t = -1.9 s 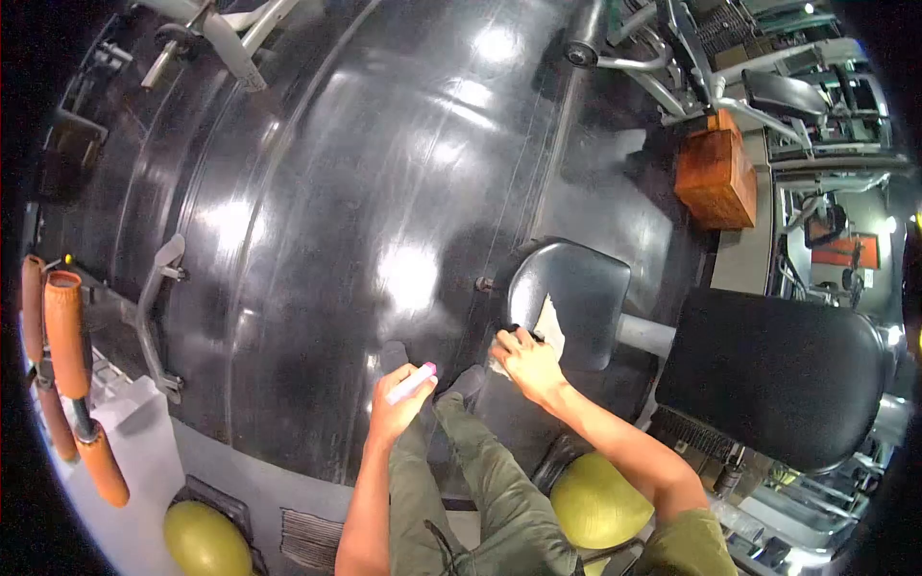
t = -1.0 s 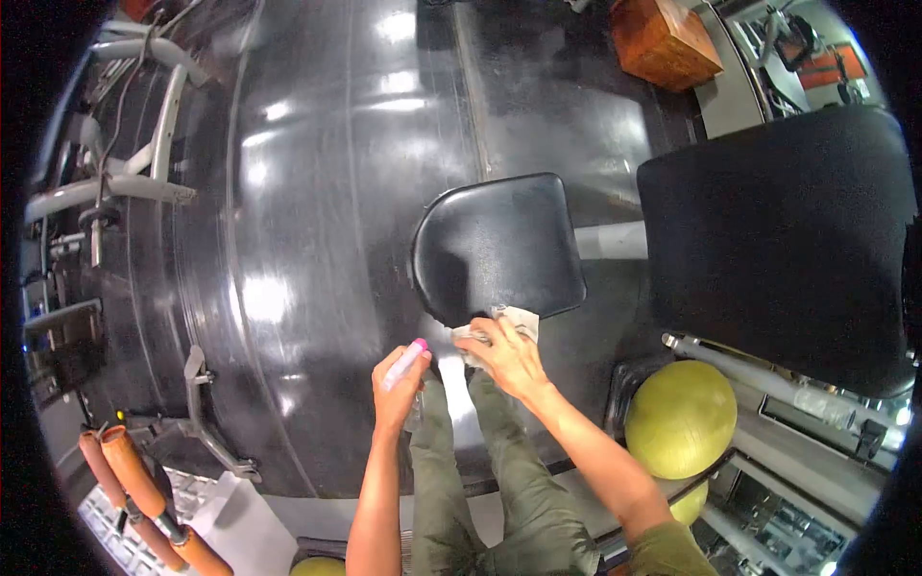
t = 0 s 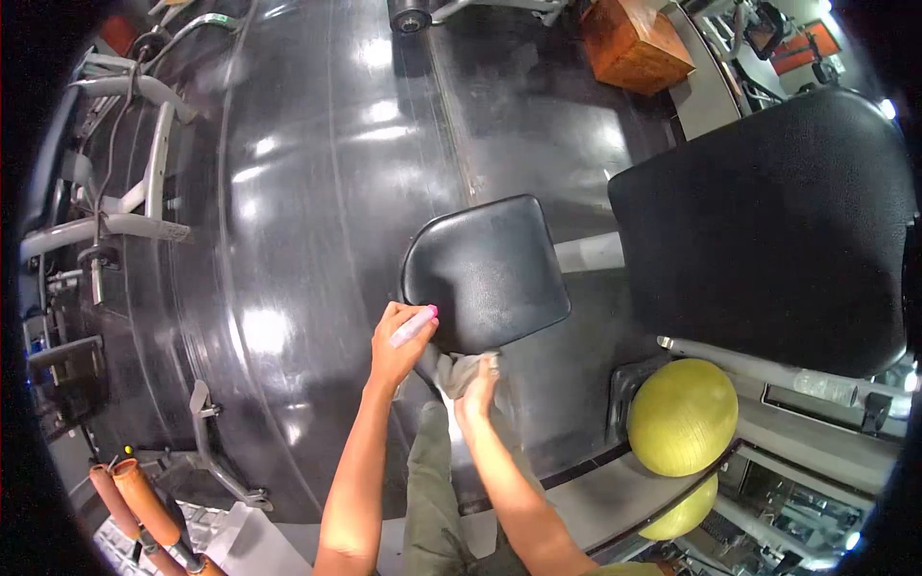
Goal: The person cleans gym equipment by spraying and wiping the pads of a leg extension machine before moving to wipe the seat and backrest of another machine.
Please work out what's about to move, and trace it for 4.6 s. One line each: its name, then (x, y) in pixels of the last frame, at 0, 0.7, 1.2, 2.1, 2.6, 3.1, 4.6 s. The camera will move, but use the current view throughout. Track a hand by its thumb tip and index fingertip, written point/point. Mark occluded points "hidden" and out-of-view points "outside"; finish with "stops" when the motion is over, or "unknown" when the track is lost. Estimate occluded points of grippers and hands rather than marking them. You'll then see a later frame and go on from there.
clear spray bottle with pink nozzle: (412, 330) (410, 326) (436, 329) (467, 353) (472, 355) (469, 356) (549, 433)
beige cleaning cloth: (461, 372) (497, 346) (520, 324) (562, 317) (563, 347) (553, 338) (686, 434)
left hand: (434, 320)/(429, 312) (432, 319)/(428, 310) (458, 325)/(454, 319) (493, 318)/(495, 321) (494, 314)/(496, 320) (491, 315)/(493, 318) (600, 421)/(577, 425)
right hand: (482, 358)/(482, 353) (493, 346)/(504, 333) (525, 315)/(531, 302) (564, 307)/(574, 295) (579, 310)/(577, 305) (576, 318)/(572, 317) (696, 426)/(718, 392)

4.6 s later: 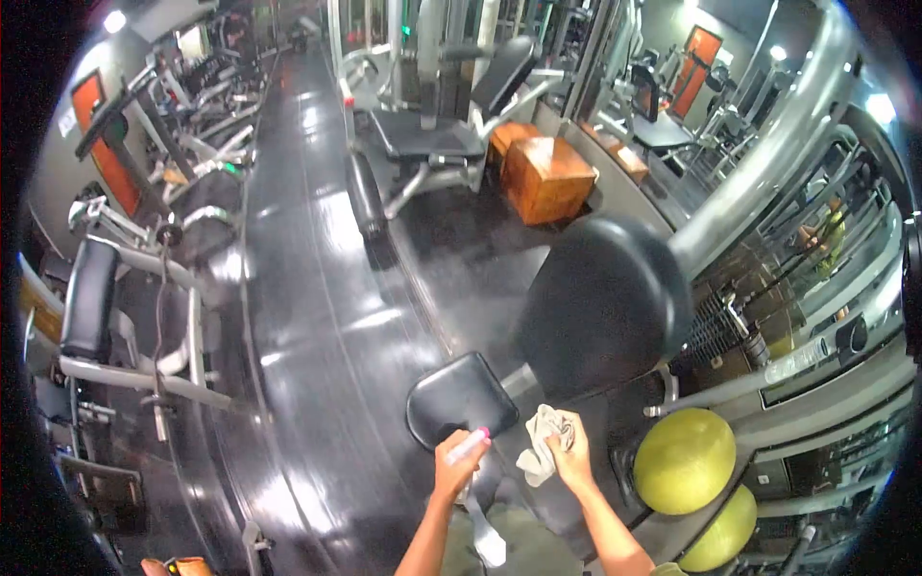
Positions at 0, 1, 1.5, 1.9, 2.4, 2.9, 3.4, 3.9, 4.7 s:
clear spray bottle with pink nozzle: (467, 451) (677, 272) (681, 270) (683, 269) (681, 251) (647, 290) (658, 295) (659, 326) (656, 341)
beige cleaning cloth: (542, 441) (743, 241) (714, 229) (666, 194) (709, 209) (656, 193) (645, 191) (703, 232) (717, 332)
left hand: (487, 441)/(482, 447) (695, 238)/(678, 279) (694, 237)/(682, 280) (693, 233)/(683, 275) (690, 222)/(685, 265) (660, 268)/(653, 281) (687, 285)/(654, 284) (688, 323)/(659, 300) (686, 335)/(656, 318)
right hand: (545, 435)/(553, 416) (746, 254)/(735, 225) (722, 244)/(703, 222) (669, 192)/(652, 183) (716, 221)/(696, 199) (662, 205)/(648, 189) (650, 205)/(634, 195) (703, 246)/(699, 228) (718, 334)/(720, 332)

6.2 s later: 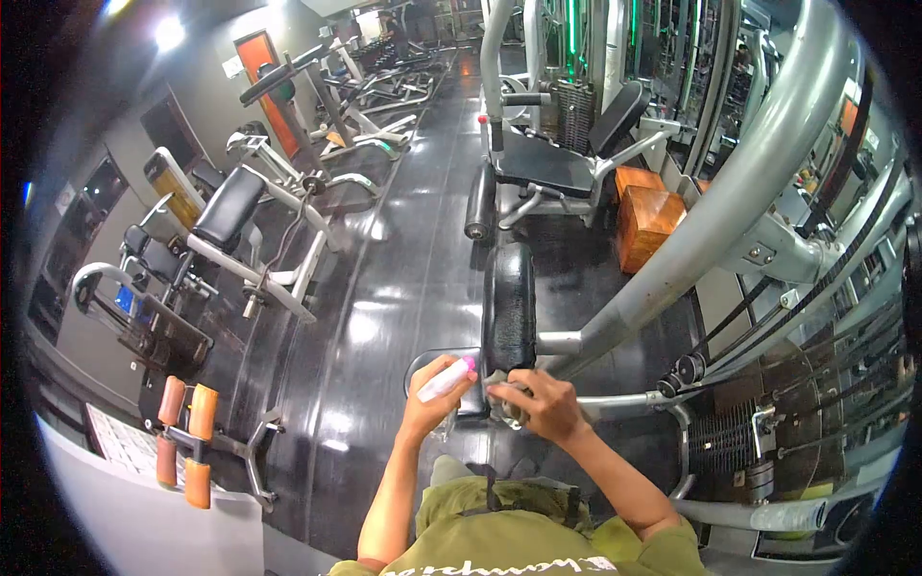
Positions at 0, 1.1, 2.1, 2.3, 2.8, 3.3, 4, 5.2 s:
clear spray bottle with pink nozzle: (447, 383) (426, 300) (383, 304) (386, 308) (395, 318) (396, 323) (393, 327) (396, 333)
beige cleaning cloth: (506, 402) (468, 233) (469, 261) (459, 265) (458, 277) (512, 269) (453, 289) (452, 311)
left hand: (475, 377)/(466, 376) (435, 261)/(451, 279) (400, 274)/(407, 293) (403, 277)/(409, 298) (411, 285)/(417, 308) (414, 290)/(422, 310) (411, 295)/(418, 317) (419, 306)/(421, 330)
right hand: (512, 397)/(496, 386) (471, 247)/(466, 224) (472, 261)/(476, 254) (467, 261)/(473, 254) (469, 272)/(471, 267) (463, 291)/(467, 285) (462, 282)/(466, 280) (462, 311)/(458, 303)

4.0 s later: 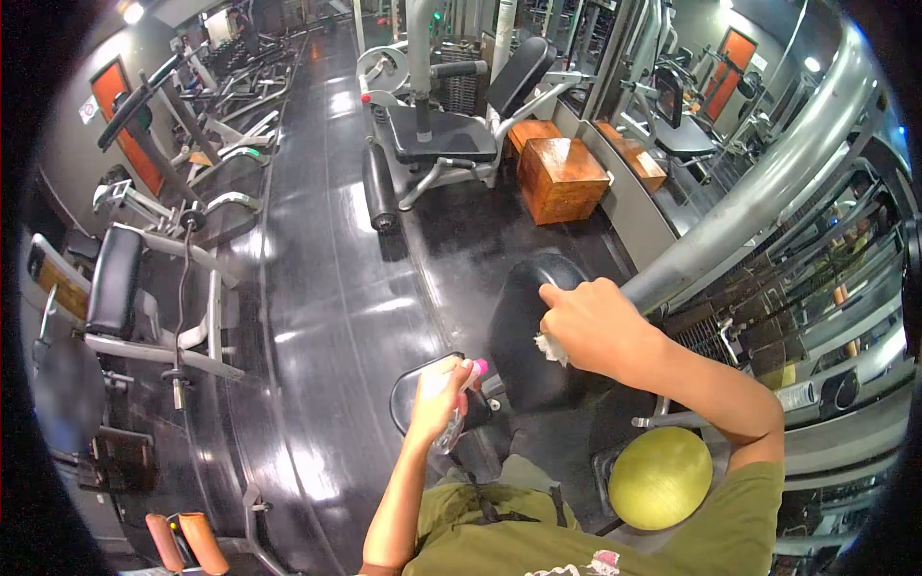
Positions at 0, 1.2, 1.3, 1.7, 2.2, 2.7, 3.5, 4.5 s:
clear spray bottle with pink nozzle: (457, 408) (462, 412) (461, 413) (472, 421) (496, 455) (526, 486) (537, 497) (507, 501)
beige cleaning cloth: (552, 347) (564, 373) (560, 390) (589, 388) (591, 414) (568, 428) (558, 423) (539, 425)
left hand: (468, 362)/(476, 380) (479, 370)/(485, 393) (480, 373)/(486, 396) (492, 384)/(493, 406) (505, 416)/(509, 430) (528, 449)/(532, 457) (537, 461)/(538, 470) (501, 469)/(508, 480)
right hand: (563, 336)/(563, 331) (578, 370)/(567, 362) (573, 394)/(557, 380) (586, 396)/(588, 373) (583, 413)/(600, 402) (562, 427)/(582, 415) (551, 424)/(568, 412) (550, 419)/(555, 416)

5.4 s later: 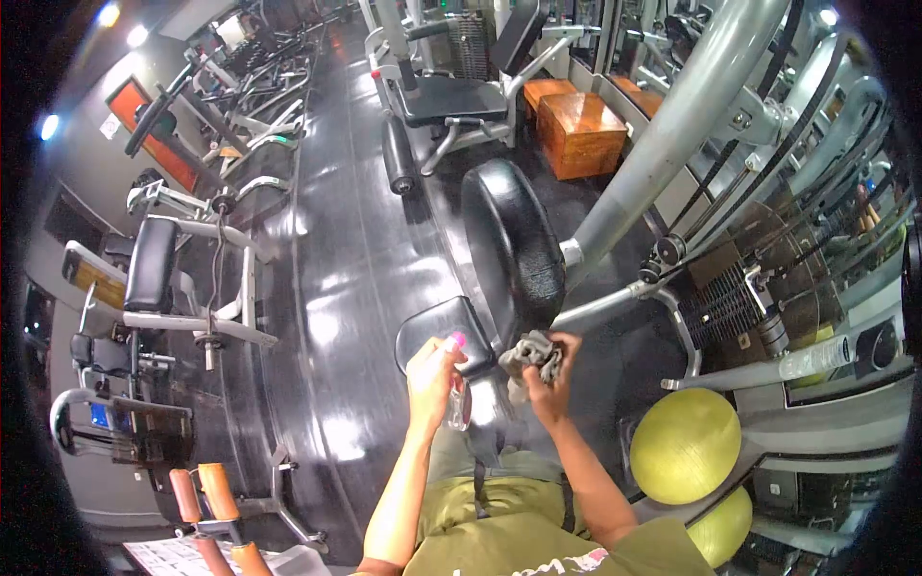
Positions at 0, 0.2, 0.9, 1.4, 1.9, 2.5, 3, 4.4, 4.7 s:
clear spray bottle with pink nozzle: (458, 384) (452, 365) (393, 349) (367, 347) (343, 324) (351, 297) (373, 290) (342, 304) (345, 312)
beige cleaning cloth: (530, 360) (502, 372) (452, 309) (452, 310) (452, 288) (437, 243) (442, 216) (448, 279) (457, 295)
left hand: (452, 341)/(460, 357) (435, 317)/(456, 331) (392, 304)/(410, 327) (370, 304)/(387, 324) (350, 284)/(365, 305) (353, 257)/(369, 275) (375, 252)/(389, 272) (346, 268)/(361, 283) (351, 274)/(365, 292)
right hand: (528, 365)/(548, 338) (495, 382)/(519, 354) (466, 301)/(474, 297) (458, 284)/(466, 281) (451, 255)/(458, 252) (441, 205)/(443, 201) (437, 181)/(441, 179) (451, 252)/(457, 251) (443, 241)/(452, 233)

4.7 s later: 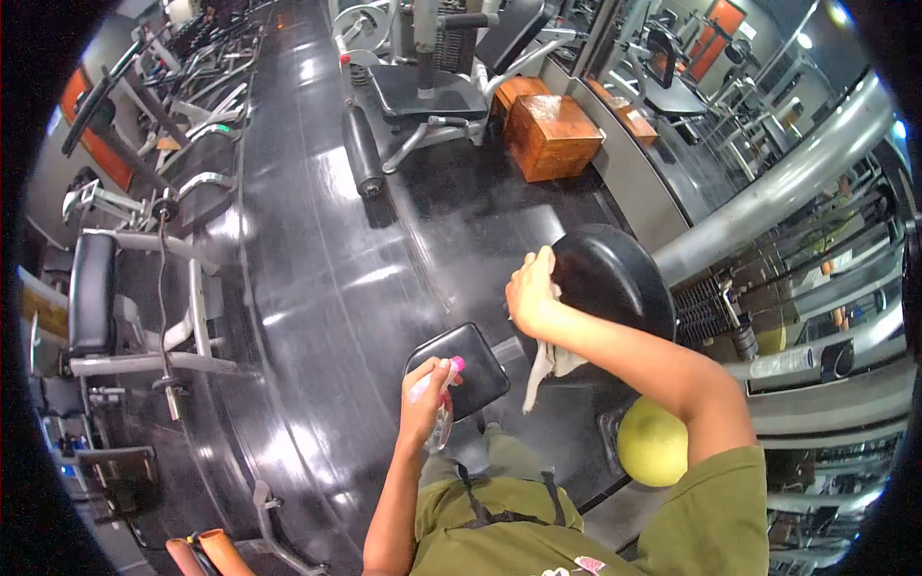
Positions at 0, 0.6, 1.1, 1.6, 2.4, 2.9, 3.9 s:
clear spray bottle with pink nozzle: (442, 406) (443, 415) (461, 416) (455, 420) (473, 422) (511, 409) (516, 417)
beige cleaning cloth: (549, 363) (522, 352) (558, 338) (562, 350) (554, 368) (565, 385) (552, 394)
left hand: (445, 361)/(456, 376) (451, 370)/(460, 387) (471, 375)/(477, 387) (464, 380)/(470, 399) (484, 385)/(486, 403) (522, 378)/(516, 393) (531, 401)/(526, 405)
right hand: (527, 303)/(531, 291) (545, 329)/(535, 311) (556, 346)/(561, 336) (573, 356)/(580, 346) (562, 375)/(563, 375) (568, 392)/(573, 391) (558, 399)/(567, 395)

